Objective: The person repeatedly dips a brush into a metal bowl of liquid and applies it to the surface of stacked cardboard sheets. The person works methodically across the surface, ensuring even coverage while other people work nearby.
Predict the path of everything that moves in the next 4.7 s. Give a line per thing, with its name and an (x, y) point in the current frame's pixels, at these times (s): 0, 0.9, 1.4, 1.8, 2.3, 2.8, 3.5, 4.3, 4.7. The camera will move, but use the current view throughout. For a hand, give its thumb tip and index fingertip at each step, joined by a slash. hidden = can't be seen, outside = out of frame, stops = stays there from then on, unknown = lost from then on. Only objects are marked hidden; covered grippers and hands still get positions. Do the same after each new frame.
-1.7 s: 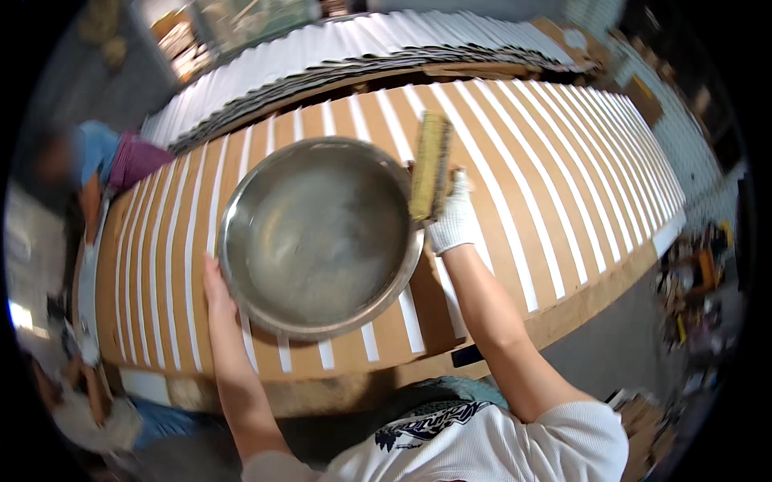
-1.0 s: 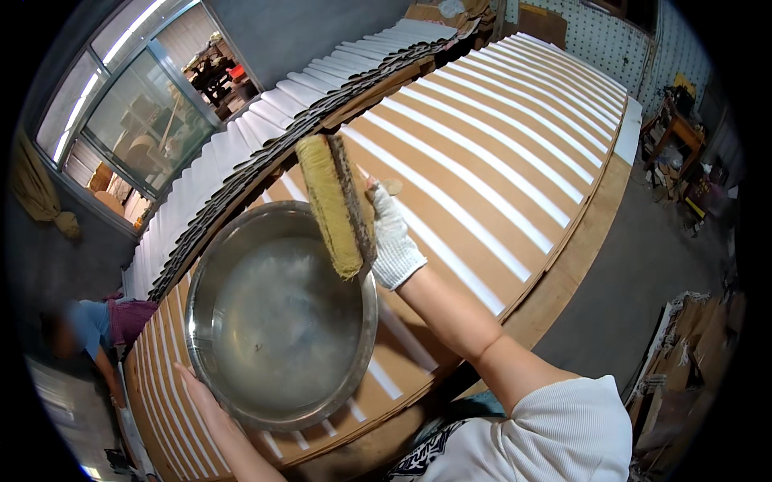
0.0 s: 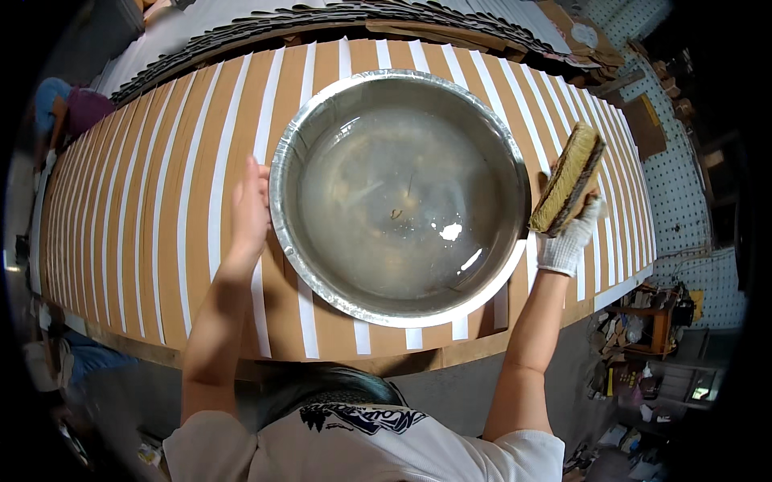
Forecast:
wide wooden-handled brush: (568, 181) (486, 174) (426, 151) (152, 125) (69, 236) (53, 263) (74, 172) (65, 292) (55, 270)
left hand: (241, 165)/(269, 177) (168, 387)/(182, 374) (192, 469)/(205, 466) (163, 461)/(166, 451) (108, 416)/(112, 409) (76, 331)/(70, 317) (85, 328)/(82, 318) (81, 324)/(78, 314) (75, 319)/(68, 305)
right hand: (595, 192)/(578, 169) (506, 162)/(506, 160) (425, 106)/(412, 99) (160, 99)/(153, 100) (61, 227)/(67, 221) (52, 266)/(55, 257) (74, 175)/(76, 163) (65, 285)/(62, 279) (58, 270)/(50, 263)

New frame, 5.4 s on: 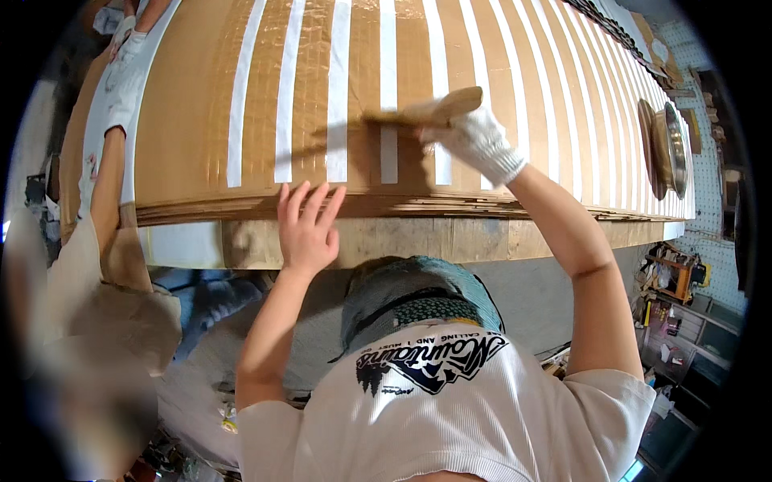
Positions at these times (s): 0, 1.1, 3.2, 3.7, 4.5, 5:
wide wooden-handled brush: (416, 117) outside outside (344, 103) (378, 100) (448, 120)
left hand: (327, 224)/(346, 190) (345, 239)/(361, 227) (352, 254)/(361, 236) (350, 214)/(365, 197) (317, 219)/(303, 183) (354, 220)/(361, 182)
right hand: (422, 140)/(411, 121) outside outside (384, 98)/(341, 81) (385, 117)/(380, 95) (460, 132)/(445, 111)

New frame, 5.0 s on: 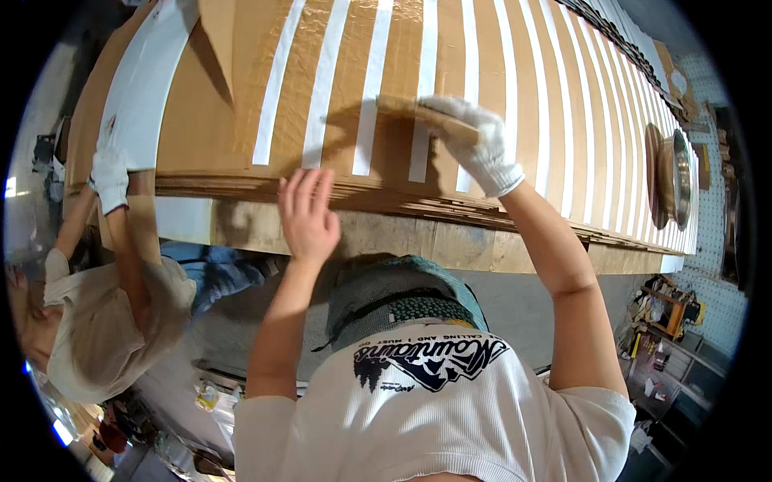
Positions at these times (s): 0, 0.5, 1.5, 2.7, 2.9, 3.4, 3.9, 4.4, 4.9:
wide wooden-handled brush: (422, 114) (431, 67) (448, 14) (469, 191) (479, 100) outside outside outside outside
left hand: (324, 208)/(330, 171) (358, 212)/(381, 184) (359, 225)/(371, 209) (362, 214)/(382, 180) (364, 216)/(379, 185) (362, 241)/(370, 215) (367, 268)/(366, 245) (369, 254)/(373, 234) (375, 222)/(385, 206)
right hand: (435, 127)/(419, 104) (446, 81)/(448, 64) (459, 19)/(452, 4) (485, 184)/(475, 167) (492, 113)/(497, 99) outside outside outside outside

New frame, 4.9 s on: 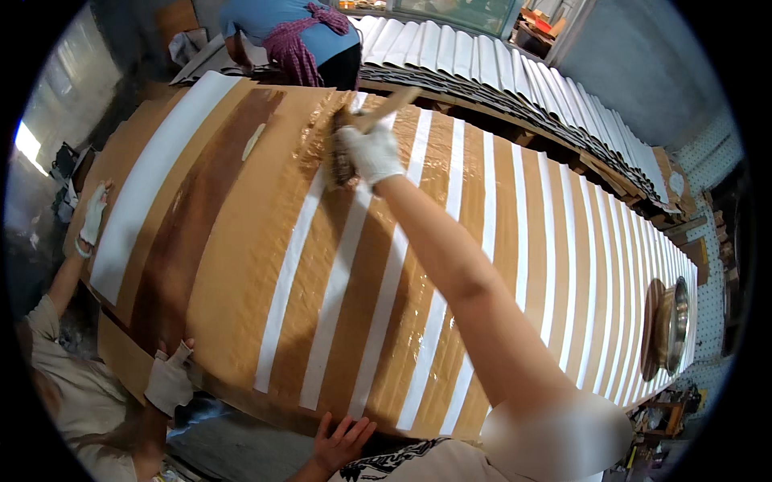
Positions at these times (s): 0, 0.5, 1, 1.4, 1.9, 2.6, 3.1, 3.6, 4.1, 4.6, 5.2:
wide wooden-handled brush: (350, 141) (496, 199) (492, 255) (342, 239) (528, 333) (480, 387) (566, 474) outside (658, 436) (688, 332) (680, 309)
left hand: (360, 437)/(371, 426) (360, 433)/(374, 420) (360, 429)/(374, 416) (304, 419)/(301, 397) (275, 401)/(263, 376) (263, 393)/(255, 368) (473, 465)/(472, 461) (541, 470)/(527, 472) (597, 440)/(600, 437) (593, 425)/(583, 431) (581, 453)/(574, 446)
right hand: (347, 132)/(360, 127) (499, 182)/(494, 186) (501, 244)/(504, 231) (347, 231)/(364, 208) (543, 336)/(551, 336) (493, 389)/(504, 369) (577, 476)/(583, 469) outside (660, 441)/(666, 434) (694, 330)/(694, 320) (691, 306)/(688, 297)

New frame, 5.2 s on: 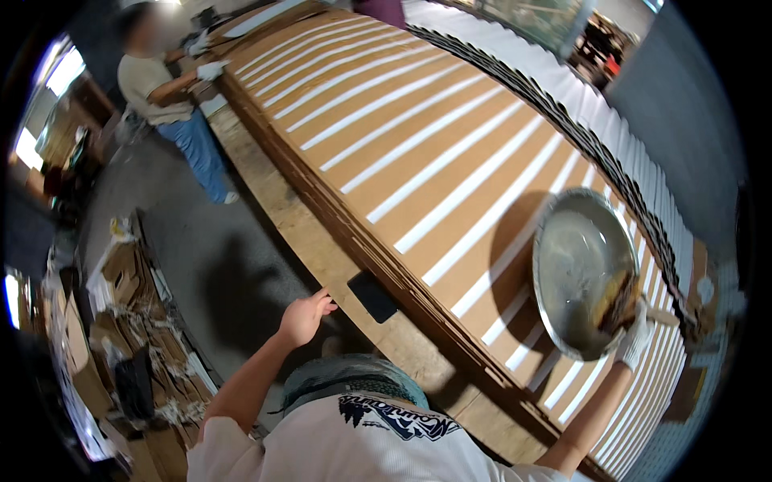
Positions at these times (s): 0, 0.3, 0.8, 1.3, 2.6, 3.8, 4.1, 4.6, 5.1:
wide wooden-handled brush: (622, 304) (627, 302) (517, 160) (343, 80) (307, 97) (352, 87) (313, 119) (445, 61) (392, 95)
left hand: (325, 298)/(332, 289) (300, 266)/(310, 256) (272, 150)/(284, 137) (265, 143)/(280, 131) (265, 147)/(277, 140) (262, 145)/(279, 132) (261, 147)/(279, 136) (251, 160)/(260, 156) (258, 150)/(267, 146)
right hand: (642, 303)/(642, 296) (646, 312)/(641, 307) (541, 157)/(540, 156) (347, 81)/(354, 71) (322, 100)/(321, 88) (345, 91)/(357, 87) (314, 124)/(319, 114) (445, 68)/(457, 65) (401, 99)/(401, 90)

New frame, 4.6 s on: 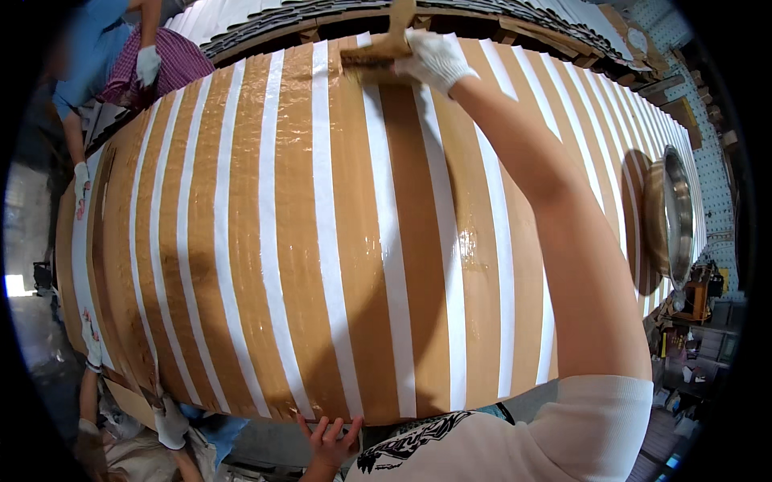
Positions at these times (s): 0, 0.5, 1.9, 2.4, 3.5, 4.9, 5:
wide wooden-handled brush: (380, 53) (432, 215) (480, 200) (417, 27) (347, 20) (374, 368) (368, 369)
left hand: (353, 431)/(358, 422) (348, 423)/(354, 414) (387, 418)/(393, 401) (375, 424)/(391, 410) (373, 419)/(393, 408) (401, 406)/(408, 399) (400, 405)/(407, 397)
right hand: (396, 65)/(403, 46) (457, 211)/(438, 196) (495, 215)/(507, 184) (431, 41)/(441, 23) (365, 29)/(370, 10) (394, 325)/(364, 325) (396, 333)/(368, 331)

